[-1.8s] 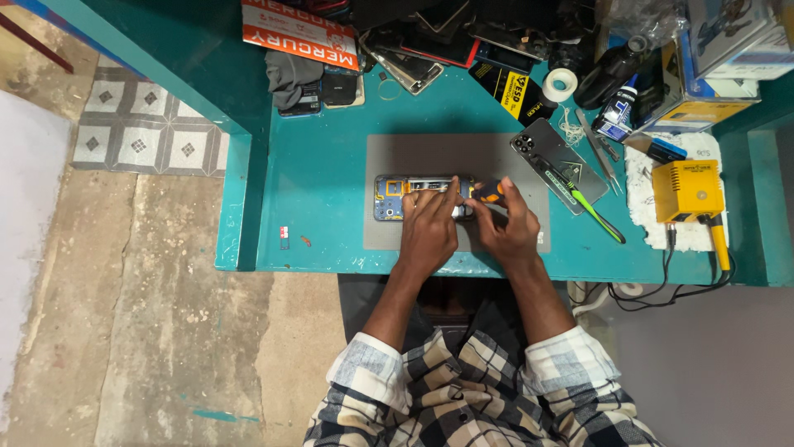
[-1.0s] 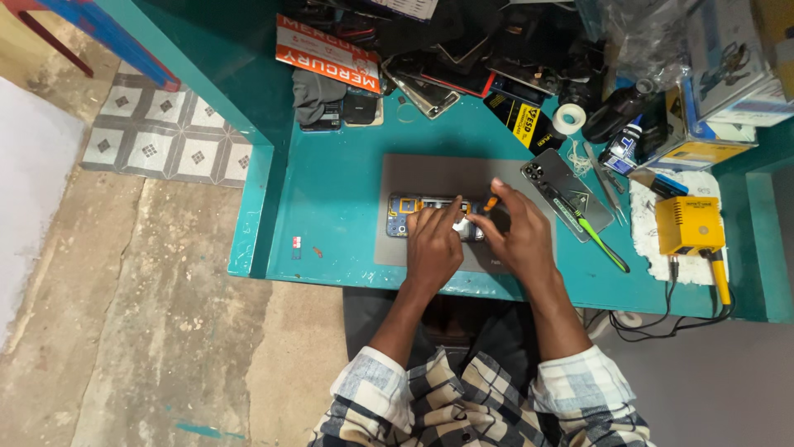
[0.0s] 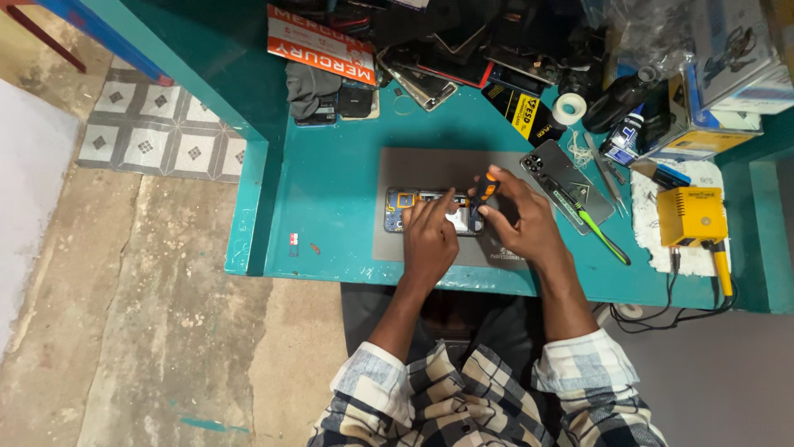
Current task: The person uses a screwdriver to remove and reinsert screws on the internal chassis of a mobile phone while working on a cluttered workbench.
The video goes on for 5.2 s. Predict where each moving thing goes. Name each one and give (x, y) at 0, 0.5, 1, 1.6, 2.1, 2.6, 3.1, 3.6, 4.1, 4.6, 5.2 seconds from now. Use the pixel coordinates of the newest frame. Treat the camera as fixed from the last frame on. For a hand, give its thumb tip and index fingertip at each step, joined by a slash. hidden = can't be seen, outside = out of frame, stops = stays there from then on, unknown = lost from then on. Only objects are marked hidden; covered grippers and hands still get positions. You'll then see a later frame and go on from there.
left hand: (441, 219)/(451, 191) (441, 220)/(451, 190) (442, 219)/(450, 190) (442, 219)/(452, 190) (442, 219)/(452, 191) (441, 219)/(452, 190) (441, 219)/(451, 191) (441, 220)/(451, 191) (446, 217)/(452, 205) outside outside

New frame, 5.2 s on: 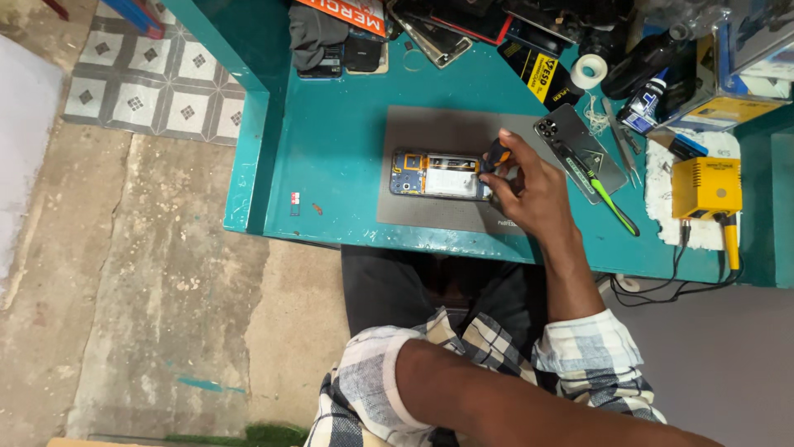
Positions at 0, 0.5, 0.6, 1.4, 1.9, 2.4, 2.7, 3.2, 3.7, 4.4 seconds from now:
left hand: outside outside outside (568, 441)/(559, 423) (409, 192)/(401, 192) (396, 146)/(396, 133) (393, 146)/(393, 136) stops
right hand: (481, 180)/(505, 131) (485, 178)/(511, 131) (482, 175)/(511, 129) (479, 176)/(508, 128) (479, 175)/(509, 126) (476, 171)/(502, 124) (485, 169)/(505, 121) (476, 165)/(507, 116) (471, 160)/(504, 120) (465, 166)/(490, 122)

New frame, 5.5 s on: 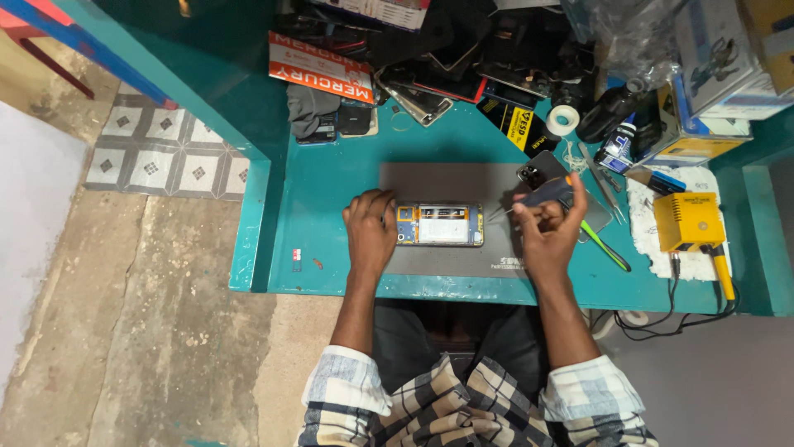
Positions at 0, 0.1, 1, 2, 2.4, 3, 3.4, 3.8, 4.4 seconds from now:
dark blue and orange screwdriver: (537, 196) (530, 197) (544, 198) (545, 201) (544, 203) (518, 222) stops
left hand: (391, 203)/(392, 192) (389, 201)/(391, 192) (396, 178)/(400, 176) (444, 220)/(445, 212) (453, 231)/(456, 219) (462, 237)/(462, 216) stops
right hand: (517, 208)/(572, 175) (510, 211)/(562, 176) (519, 209)/(575, 180) (521, 211)/(580, 184) (522, 212)/(579, 187) (498, 233)/(551, 208) (496, 233)/(548, 209) stops

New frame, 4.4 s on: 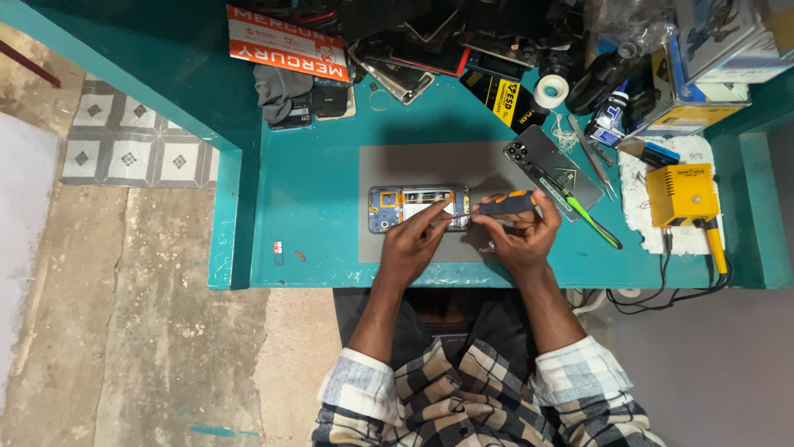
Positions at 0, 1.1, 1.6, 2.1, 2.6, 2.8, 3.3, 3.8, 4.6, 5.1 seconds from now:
dark blue and orange screwdriver: (502, 206) (513, 180) (504, 183) (500, 182) (493, 165) (488, 167) (486, 169) (489, 163) (487, 165) (475, 164)
left hand: (448, 225)/(446, 199) (453, 207)/(460, 166) (453, 206)/(457, 164) (453, 205)/(454, 164) (440, 197)/(432, 166) (438, 196)/(432, 166) (439, 197)/(439, 172) stops
right hand: (480, 218)/(533, 191) (500, 189)/(540, 170) (494, 190)/(529, 175) (489, 190)/(521, 173) (469, 180)/(508, 141) (480, 184)/(496, 145) (482, 185)/(498, 153) (476, 184)/(500, 146) (463, 181)/(499, 151) (470, 177)/(482, 144)

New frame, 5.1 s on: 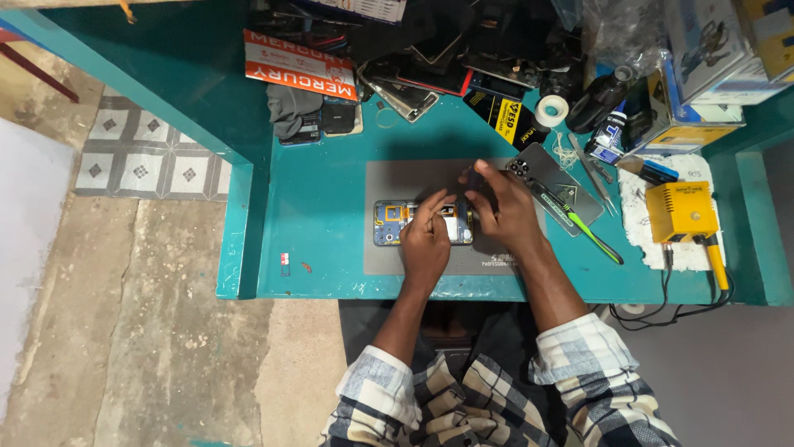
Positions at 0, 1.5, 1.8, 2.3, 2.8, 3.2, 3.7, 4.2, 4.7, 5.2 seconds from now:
right hand: (468, 193)/(479, 161) (469, 197)/(502, 154) (479, 197)/(487, 159) (475, 197)/(492, 156) (471, 198)/(491, 157) (470, 196)/(501, 157) (477, 193)/(499, 159) (474, 196)/(489, 155) stops

